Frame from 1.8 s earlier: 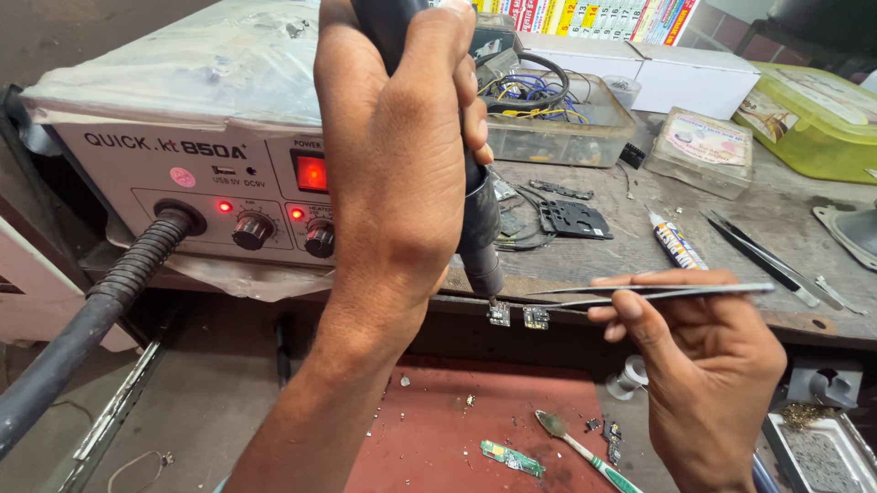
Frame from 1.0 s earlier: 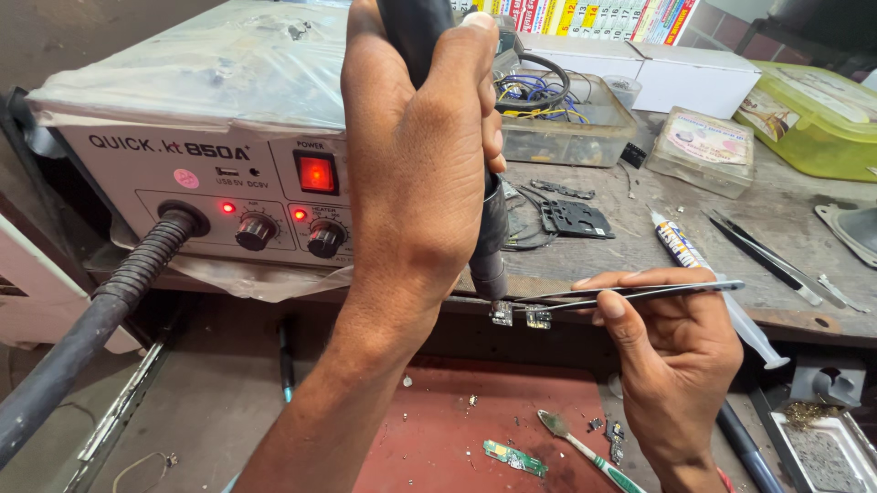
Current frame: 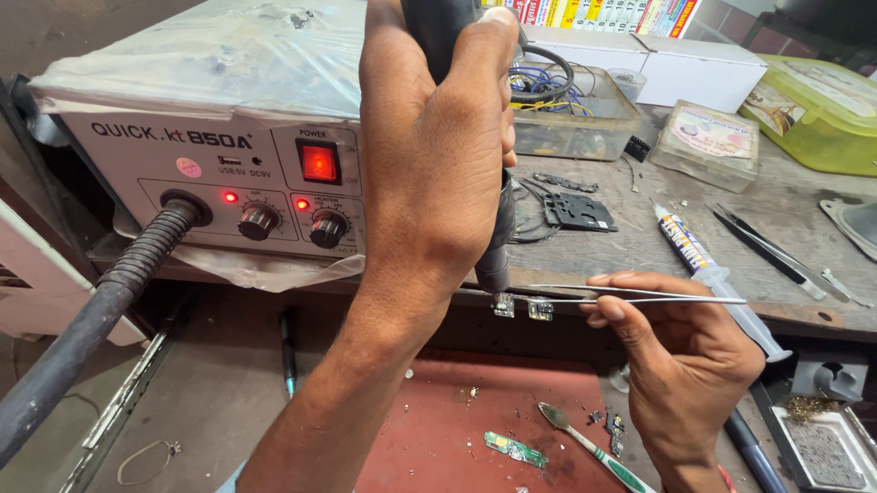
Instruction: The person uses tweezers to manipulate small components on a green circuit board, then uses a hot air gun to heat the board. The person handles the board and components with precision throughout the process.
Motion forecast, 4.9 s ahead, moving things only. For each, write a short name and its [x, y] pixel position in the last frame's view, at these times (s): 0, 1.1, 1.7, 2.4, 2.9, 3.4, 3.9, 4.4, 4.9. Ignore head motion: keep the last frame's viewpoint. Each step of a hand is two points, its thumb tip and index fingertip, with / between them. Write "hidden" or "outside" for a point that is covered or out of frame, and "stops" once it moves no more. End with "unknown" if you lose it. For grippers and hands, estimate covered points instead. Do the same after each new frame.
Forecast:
silver curved-tip tweezers: [632, 294] [613, 291] [608, 309] [603, 316] [605, 317] [605, 319] [609, 315] stops
right hand: [608, 297]/[623, 283] [599, 303]/[624, 276] [585, 321]/[625, 294] [577, 327]/[608, 301] [577, 329]/[609, 300] [578, 328]/[609, 303] [583, 326]/[614, 299] stops

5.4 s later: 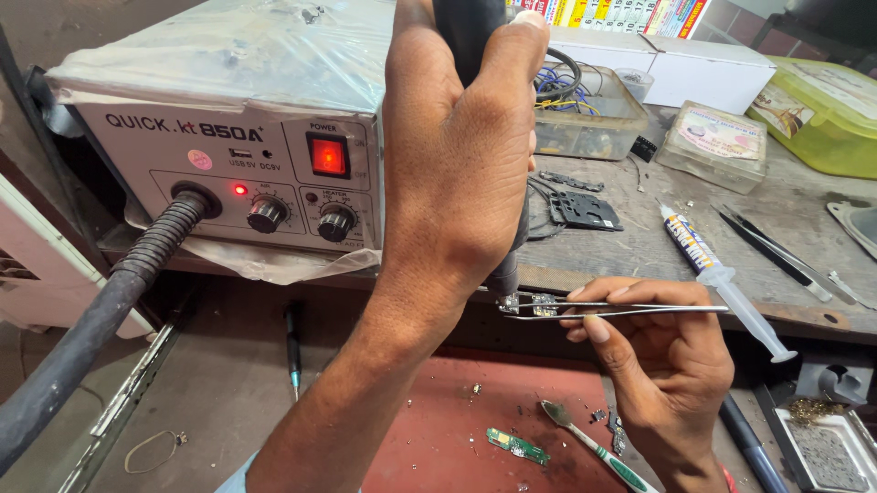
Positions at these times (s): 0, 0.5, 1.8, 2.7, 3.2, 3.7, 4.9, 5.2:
black hot air gun: [467, 33] [466, 34] [466, 35] [467, 38] [474, 41] [480, 44] [486, 46] [490, 46]
silver curved-tip tweezers: [615, 308] [615, 309] [617, 294] stops
left hand: [524, 26]/[512, 44] [525, 22]/[514, 36] [524, 28]/[511, 68] [525, 25]/[514, 54] [531, 29]/[513, 49] [537, 25]/[518, 50] [541, 31]/[514, 67] [546, 40]/[520, 65]
right hand: [592, 323]/[623, 295] [592, 323]/[622, 295] [602, 307]/[624, 282] stops

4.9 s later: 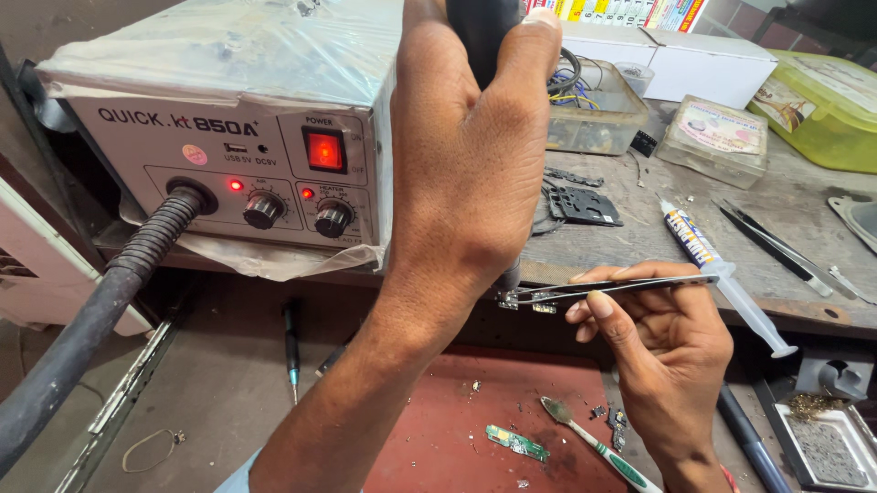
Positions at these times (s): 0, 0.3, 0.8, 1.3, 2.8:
left hand: [538, 20]/[511, 57] [544, 29]/[518, 55] [542, 26]/[517, 48] [543, 24]/[523, 43] [542, 27]/[516, 54]

